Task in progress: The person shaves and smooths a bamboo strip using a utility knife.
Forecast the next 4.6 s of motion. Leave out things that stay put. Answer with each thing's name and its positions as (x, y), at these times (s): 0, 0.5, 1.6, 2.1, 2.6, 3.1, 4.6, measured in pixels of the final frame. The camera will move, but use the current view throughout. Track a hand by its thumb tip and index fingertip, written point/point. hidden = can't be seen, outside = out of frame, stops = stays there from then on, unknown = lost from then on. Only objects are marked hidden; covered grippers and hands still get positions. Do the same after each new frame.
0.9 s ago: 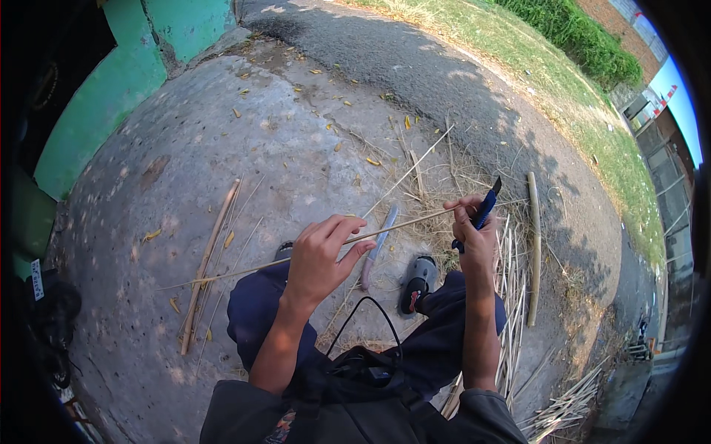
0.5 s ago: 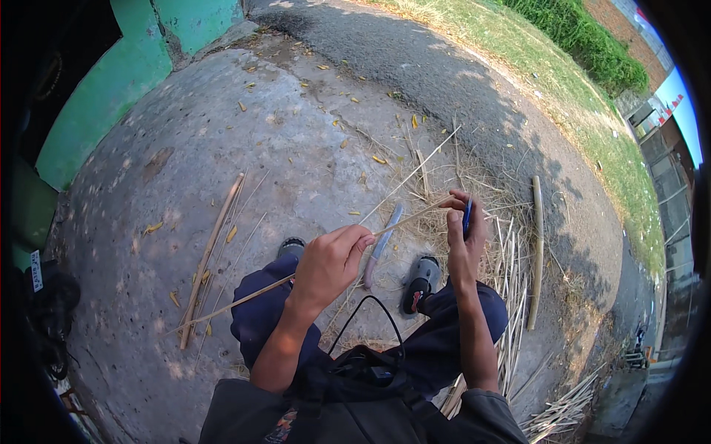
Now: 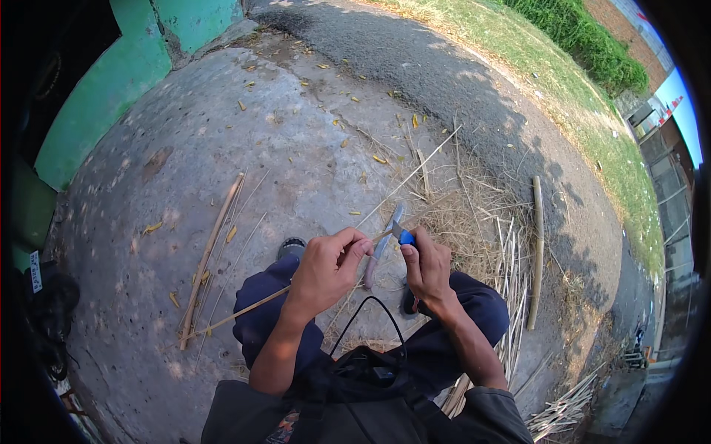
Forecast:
thin bamboo strip: (322, 272) (321, 276) (319, 268) (320, 274) (317, 278) (318, 280) (330, 287)
blue utility knife: (409, 239) (417, 224) (432, 227) (403, 240) (423, 226) (432, 225) (485, 199)
left hand: (364, 243)/(364, 250) (369, 241)/(370, 250) (359, 244)/(359, 259) (363, 247)/(356, 266) (359, 254)/(349, 274) (355, 240)/(353, 257) (371, 257)/(369, 271)
right hand: (403, 243)/(410, 242) (419, 224)/(429, 228) (428, 231)/(435, 225) (395, 245)/(408, 244) (426, 225)/(432, 229) (427, 227)/(434, 230) (482, 200)/(473, 210)

